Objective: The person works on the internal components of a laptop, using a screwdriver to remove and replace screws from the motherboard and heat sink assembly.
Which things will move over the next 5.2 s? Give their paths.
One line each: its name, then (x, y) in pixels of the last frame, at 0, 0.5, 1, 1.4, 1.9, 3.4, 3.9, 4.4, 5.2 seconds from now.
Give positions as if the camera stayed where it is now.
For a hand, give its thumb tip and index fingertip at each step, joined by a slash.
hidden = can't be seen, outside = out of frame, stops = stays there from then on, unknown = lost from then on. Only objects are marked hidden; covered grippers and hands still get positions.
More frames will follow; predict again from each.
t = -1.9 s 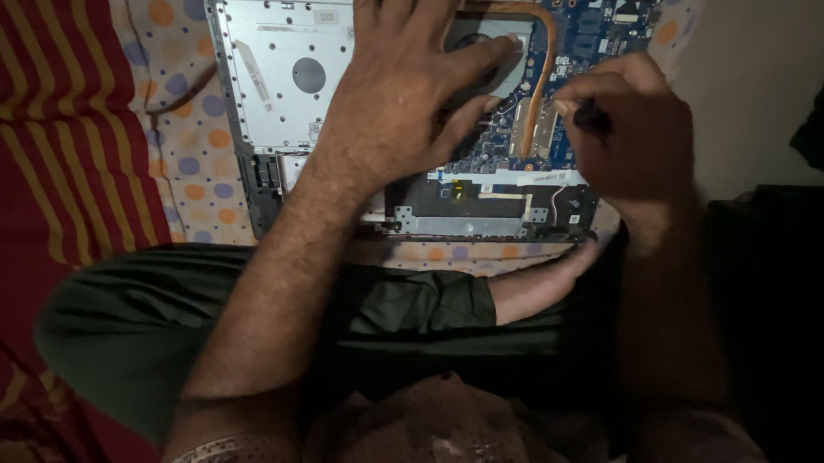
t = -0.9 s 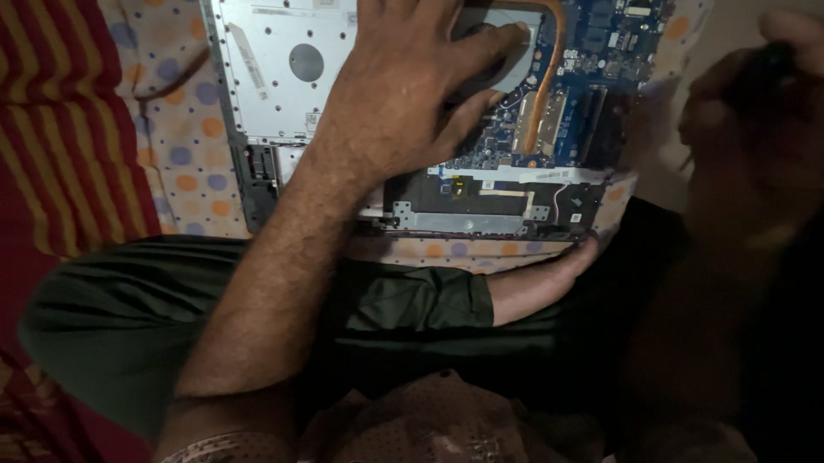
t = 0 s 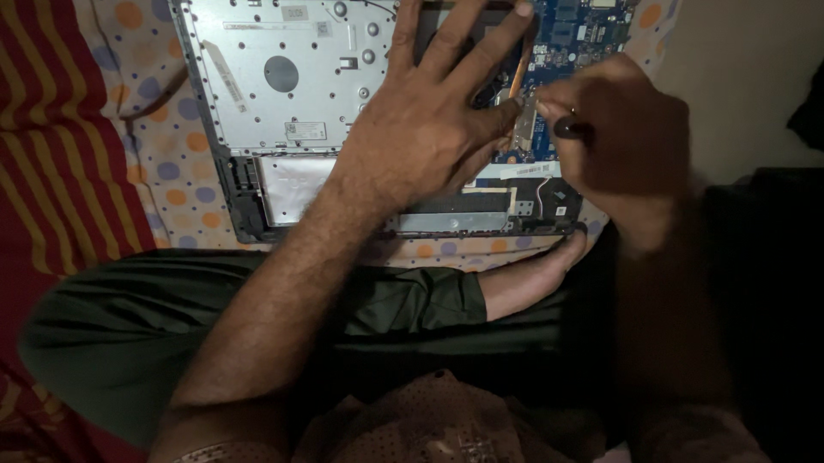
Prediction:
black-handled screwdriver: (566, 126) (556, 107) (612, 102) (581, 96) (575, 116) (587, 113) (571, 114) (572, 113) (585, 104)
left hand: (506, 143)/(503, 120) (494, 141)/(504, 124) (496, 141)/(506, 118) (489, 143)/(505, 111) (489, 146)/(505, 113) (492, 148)/(508, 115) (488, 149)/(510, 115) (489, 155)/(513, 113) (494, 155)/(515, 114)
right hand: (547, 101)/(553, 95) (555, 88)/(544, 91) (571, 101)/(574, 101) (554, 93)/(549, 88) (559, 101)/(558, 100) (562, 107)/(564, 102) (558, 99)/(545, 98) (558, 97)/(545, 93) (554, 90)/(563, 81)

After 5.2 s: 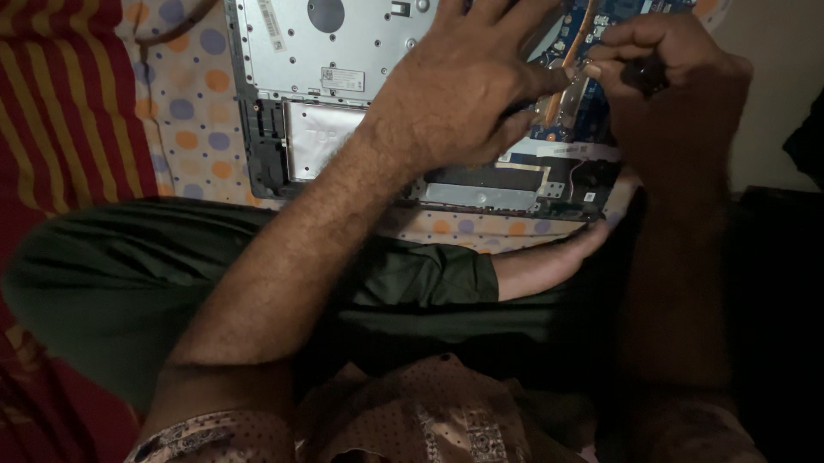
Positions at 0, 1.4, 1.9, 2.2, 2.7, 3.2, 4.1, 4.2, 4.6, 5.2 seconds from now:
black-handled screwdriver: (633, 73) (619, 79) (624, 67) (612, 83) (609, 90) (608, 102) (607, 92) (605, 91) (616, 74) (621, 67)
right hand: (602, 56)/(615, 46) (598, 74)/(604, 65) (624, 64)/(618, 68) (612, 74)/(612, 71) (602, 80)/(595, 75) (605, 97)/(593, 81) (611, 84)/(600, 72) (608, 85)/(598, 73) (614, 61)/(617, 67) (629, 67)/(625, 63)

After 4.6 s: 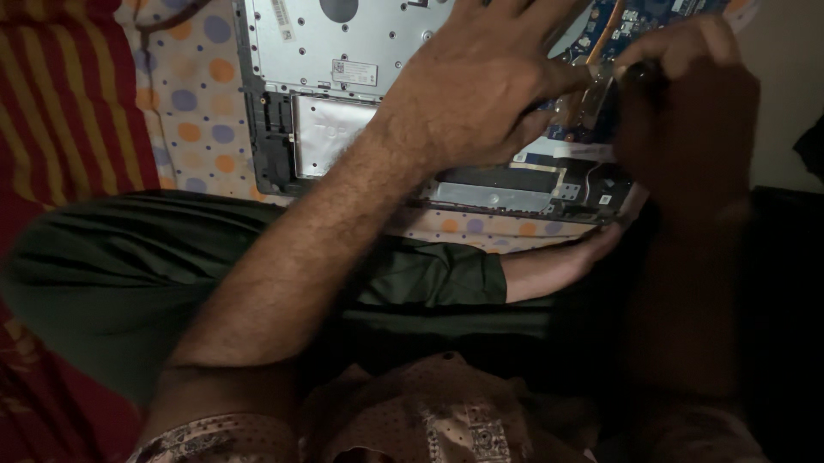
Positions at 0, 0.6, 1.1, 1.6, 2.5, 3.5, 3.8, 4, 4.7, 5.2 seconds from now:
black-handled screwdriver: (636, 76) (642, 69) (633, 87) (623, 103) (624, 105) (648, 90) (637, 96) (627, 102) (651, 68) (638, 64)
right hand: (634, 62)/(637, 69) (649, 69)/(646, 65) (625, 68)/(629, 69) (617, 111)/(606, 95) (626, 110)/(617, 87) (617, 82)/(620, 77) (609, 96)/(621, 87) (605, 102)/(613, 93) (639, 78)/(649, 81) (646, 76)/(646, 70)

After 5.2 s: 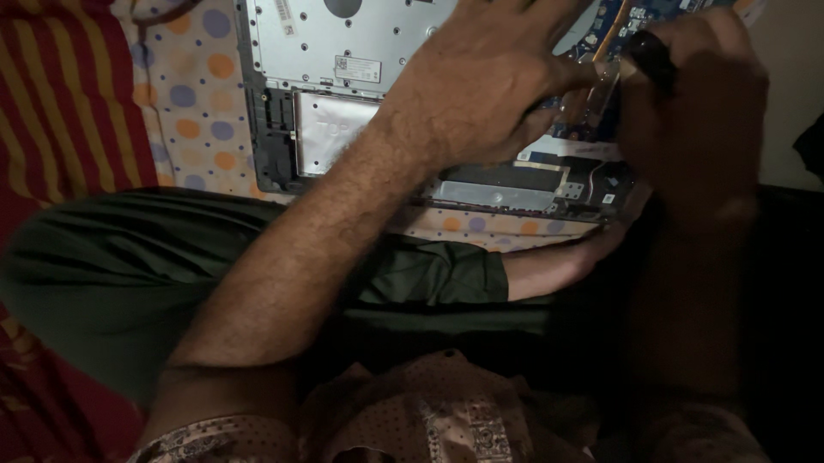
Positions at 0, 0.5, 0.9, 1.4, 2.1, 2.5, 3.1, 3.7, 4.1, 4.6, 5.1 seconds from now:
black-handled screwdriver: (642, 55) (651, 55) (638, 77) (635, 68) (634, 59) (621, 70) (639, 59) (632, 73) (634, 83) (642, 82) (611, 94)
right hand: (651, 68)/(651, 61) (641, 70)/(652, 65) (634, 73)/(639, 71) (637, 65)/(643, 69) (640, 64)/(634, 67) (628, 66)/(626, 64) (641, 63)/(650, 66) (644, 73)/(636, 80) (625, 85)/(626, 79) (627, 82)/(626, 88) (609, 103)/(612, 88)

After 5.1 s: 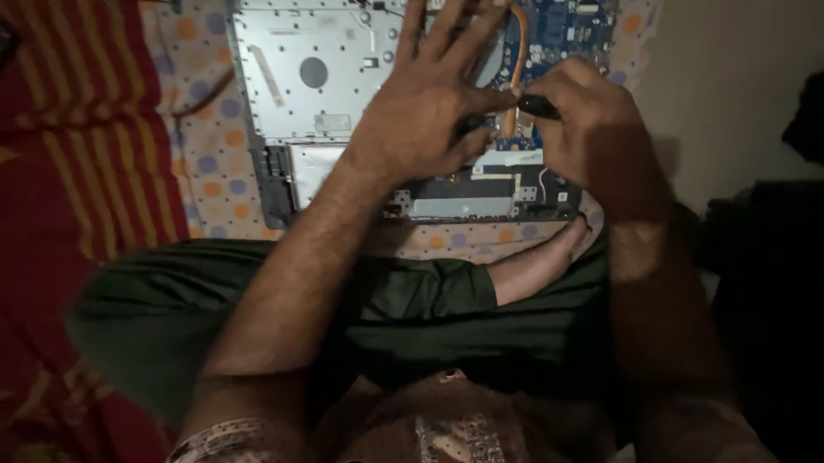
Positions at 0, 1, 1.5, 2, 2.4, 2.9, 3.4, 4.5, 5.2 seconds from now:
black-handled screwdriver: (533, 104) (586, 82) (619, 101) (604, 113) (685, 70) (616, 84) (608, 84) (612, 86) (603, 85)
left hand: (484, 135)/(513, 97) (492, 140)/(510, 100) (537, 103)/(542, 98) (538, 115)/(545, 120) (460, 50)/(472, 45) (474, 38)/(482, 50) (477, 42)/(487, 65) (497, 75)/(504, 66) (506, 105)/(526, 73)
right hand: (535, 112)/(531, 99) (565, 86)/(574, 97) (564, 93)/(583, 99) (543, 110)/(570, 99) (692, 73)/(694, 50) (610, 89)/(685, 72) (603, 98)/(673, 87) (598, 96)/(664, 81) (591, 77)/(634, 69)

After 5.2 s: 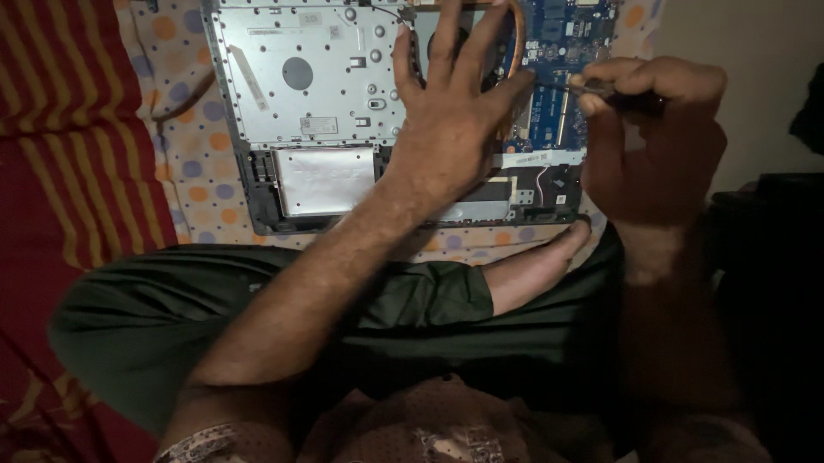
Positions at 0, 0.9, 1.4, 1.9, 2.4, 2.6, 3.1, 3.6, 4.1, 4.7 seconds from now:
black-handled screwdriver: (605, 95) (588, 94) (567, 78) (555, 92) (555, 84) (553, 85) (550, 75) (549, 68) (545, 65) (557, 75)
left hand: (507, 114)/(527, 82) (512, 118)/(526, 82) (509, 119)/(522, 76) (493, 91)/(497, 45) (456, 246)/(457, 208) (491, 245)/(496, 225) (497, 256)/(541, 239) (508, 255)/(541, 235) (502, 254)/(537, 230) (476, 227)/(487, 196)
right hand: (593, 87)/(638, 79) (581, 95)/(611, 83) (566, 85)/(584, 62) (597, 86)/(595, 78) (593, 64)/(605, 61) (596, 68)/(596, 51) (598, 60)/(586, 20) (581, 52)/(581, 14) (579, 46)/outside (585, 44)/(590, 36)

